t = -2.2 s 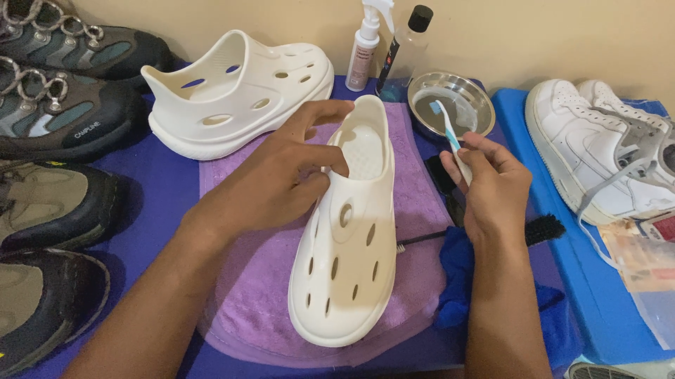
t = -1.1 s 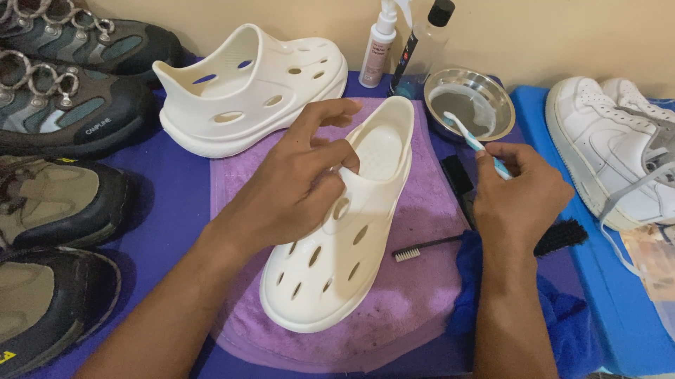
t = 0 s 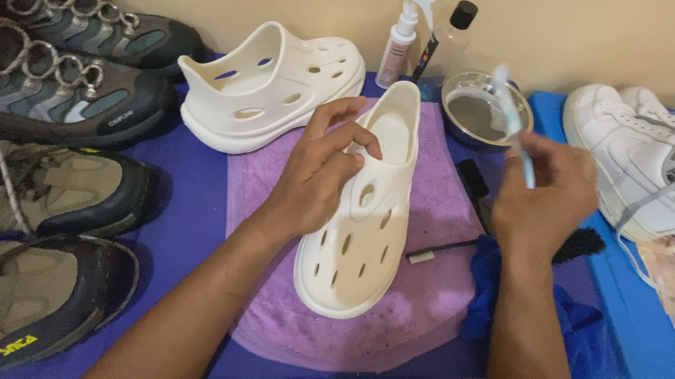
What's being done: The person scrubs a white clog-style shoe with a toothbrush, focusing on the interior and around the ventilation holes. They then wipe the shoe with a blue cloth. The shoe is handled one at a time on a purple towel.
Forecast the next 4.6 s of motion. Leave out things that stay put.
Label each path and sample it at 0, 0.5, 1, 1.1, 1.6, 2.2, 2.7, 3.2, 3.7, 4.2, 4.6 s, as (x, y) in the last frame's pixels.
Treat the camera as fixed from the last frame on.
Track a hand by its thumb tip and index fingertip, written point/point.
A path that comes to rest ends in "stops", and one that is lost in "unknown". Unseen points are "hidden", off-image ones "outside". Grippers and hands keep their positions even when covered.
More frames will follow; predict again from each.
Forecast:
white clog shoe: (362, 207) (358, 204) (353, 197) (352, 201) stops
white and blue toothbrush: (517, 128) (461, 134) (429, 193) (410, 205) (410, 257) (440, 177) (452, 173) (458, 169) (455, 170) (454, 179) (436, 192)
left hand: (353, 164)/(379, 158) (360, 173)/(376, 159) (343, 160)/(358, 150) (356, 167)/(371, 155) (364, 171)/(378, 158) (362, 173)/(375, 157) (368, 183)/(383, 161) (368, 182)/(382, 164) (368, 180)/(383, 162) (355, 161)/(369, 157) (348, 153)/(371, 157)
right hand: (516, 149)/(521, 136) (483, 168)/(469, 127) (432, 200)/(417, 181) (429, 188)/(415, 186) (425, 271)/(402, 248) (437, 190)/(430, 178) (428, 154)/(434, 182) (418, 148)/(438, 175) (417, 150)/(437, 176) (388, 183)/(430, 178) (373, 208)/(416, 191)

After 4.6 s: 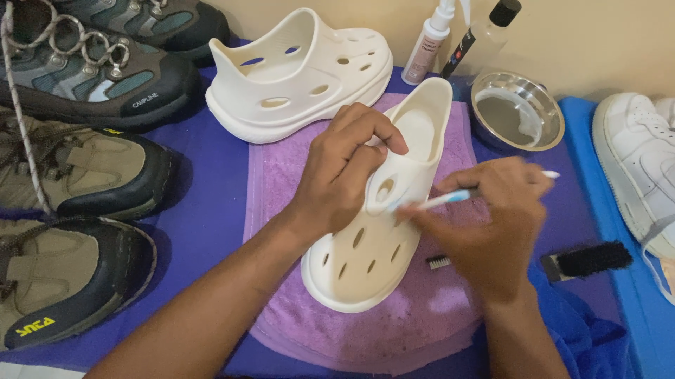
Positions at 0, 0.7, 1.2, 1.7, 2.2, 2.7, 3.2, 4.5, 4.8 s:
white and blue toothbrush: (464, 195) (476, 188) (460, 142) (436, 233) (388, 235) (426, 264) (436, 277) (454, 232) (452, 228)
left hand: (378, 150)/(402, 155) (358, 143)/(393, 140) (353, 141)/(385, 119) (361, 146)/(393, 151) (385, 159)/(396, 151) (400, 171)/(395, 152) (408, 174)/(399, 154) (387, 151)/(365, 141) (389, 152)/(368, 141)
right hand: (396, 207)/(443, 192) (399, 185)/(474, 181) (381, 156)/(459, 128) (370, 260)/(424, 240) (328, 274)/(380, 247) (368, 308)/(411, 275) (384, 313)/(428, 279) (397, 245)/(442, 231) (409, 219)/(437, 228)

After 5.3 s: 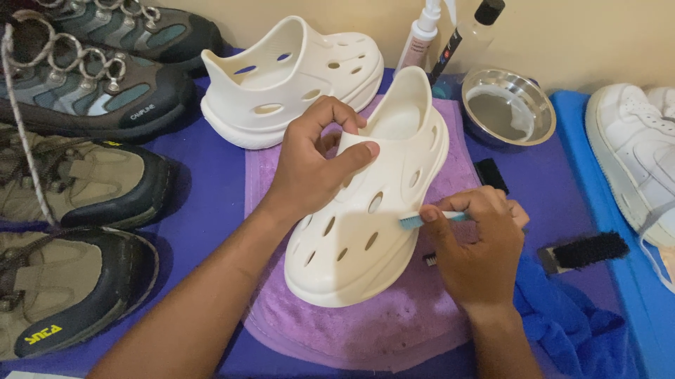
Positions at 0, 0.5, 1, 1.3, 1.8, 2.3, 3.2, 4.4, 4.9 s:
white and blue toothbrush: (456, 216) (475, 191) (468, 159) (476, 157) (470, 177) (445, 194) (448, 174) (467, 209) (457, 226)
left hand: (374, 145)/(351, 137) (384, 162)/(364, 145) (385, 159)/(394, 138) (383, 161)/(397, 140) (380, 155)/(399, 136) (380, 155)/(399, 136) (375, 148)/(392, 129) (366, 142)/(389, 132) (367, 145)/(391, 134)
right hand: (424, 206)/(438, 211) (443, 178)/(466, 185) (432, 148)/(453, 158) (433, 141)/(459, 156) (413, 180)/(448, 175) (389, 216)/(424, 205) (377, 191)/(435, 179) (409, 224)/(438, 220) (410, 247)/(440, 236)

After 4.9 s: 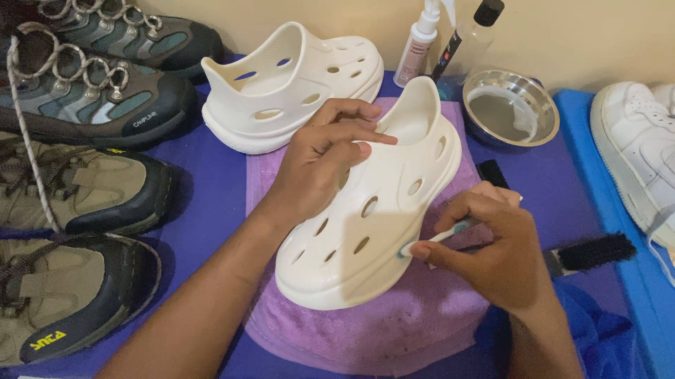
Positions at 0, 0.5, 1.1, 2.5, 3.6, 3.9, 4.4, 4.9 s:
white and blue toothbrush: (458, 228) (434, 252) (408, 274) (460, 235) (513, 242) stops
blue cloth: (591, 332) (591, 332) (591, 332) (591, 332) (351, 205) (348, 258) (384, 236) (380, 219)
left hand: (366, 148)/(389, 137) (365, 147)/(390, 137) (362, 144)/(386, 134) (371, 148)/(393, 132) (350, 133)/(362, 146) (339, 135)/(373, 148) (355, 153)/(376, 154) (366, 155)/(384, 152)
right hand: (411, 250)/(441, 239) (385, 293)/(412, 266) (346, 310)/(392, 287) (458, 237)/(452, 226) (360, 250)/(350, 174) (362, 281)/(323, 238) (391, 229)/(388, 190) (393, 226)/(368, 182)

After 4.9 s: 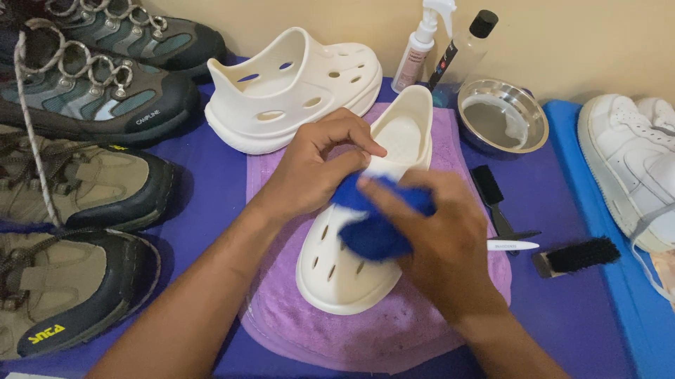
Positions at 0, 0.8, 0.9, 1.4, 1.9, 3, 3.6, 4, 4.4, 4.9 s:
blue cloth: (380, 216) (414, 220) (409, 228) (390, 261) (341, 236) (376, 295) (414, 211) (388, 207) (413, 189) (381, 199)
left hand: (365, 158)/(382, 155) (359, 158)/(366, 154) (373, 158)/(368, 159) (368, 151)/(361, 152) (373, 153)/(369, 151) (375, 157)/(374, 159) (366, 160)/(378, 153) (378, 167)/(386, 157) (381, 148)/(387, 150) (376, 127)/(370, 110)
right hand: (390, 227)/(366, 183) (416, 225)/(411, 190) (422, 228)/(402, 201) (399, 264)/(375, 231) (332, 235)/(310, 220) (353, 314)/(325, 293) (421, 207)/(409, 167) (393, 216)/(380, 159) (403, 189)/(422, 136) (390, 184)/(405, 133)

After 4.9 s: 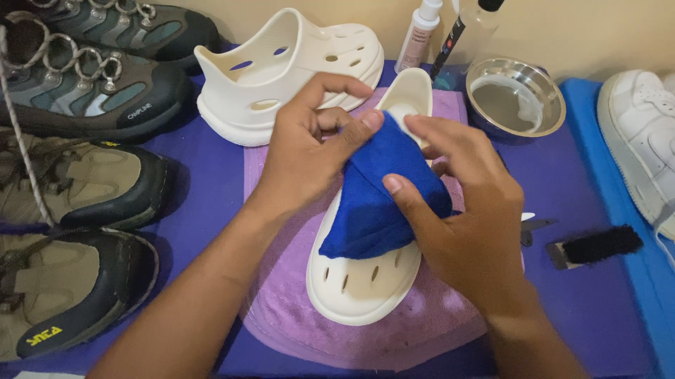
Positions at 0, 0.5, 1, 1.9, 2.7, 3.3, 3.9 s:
white clog shoe: (369, 204) (368, 204) (370, 203) (384, 201) (364, 184) (346, 180) (374, 206)
white and blue toothbrush: (526, 216) (526, 216) (526, 216) (526, 216) (463, 227) (445, 185) (458, 93)
blue cloth: (378, 195) (372, 206) (356, 205) (418, 283) (641, 326) stops
left hand: (376, 115)/(369, 97) (369, 123)/(380, 92) (354, 118)/(354, 114) (417, 190)/(423, 146) (330, 131)/(330, 141) (320, 119)/(341, 121) (345, 115)/(395, 115)
right hand: (391, 176)/(407, 120) (397, 172)/(397, 129) (361, 190)/(357, 151) (338, 348)/(322, 356) (482, 228)/(463, 216) (444, 209)/(446, 187) (460, 137)/(465, 105)

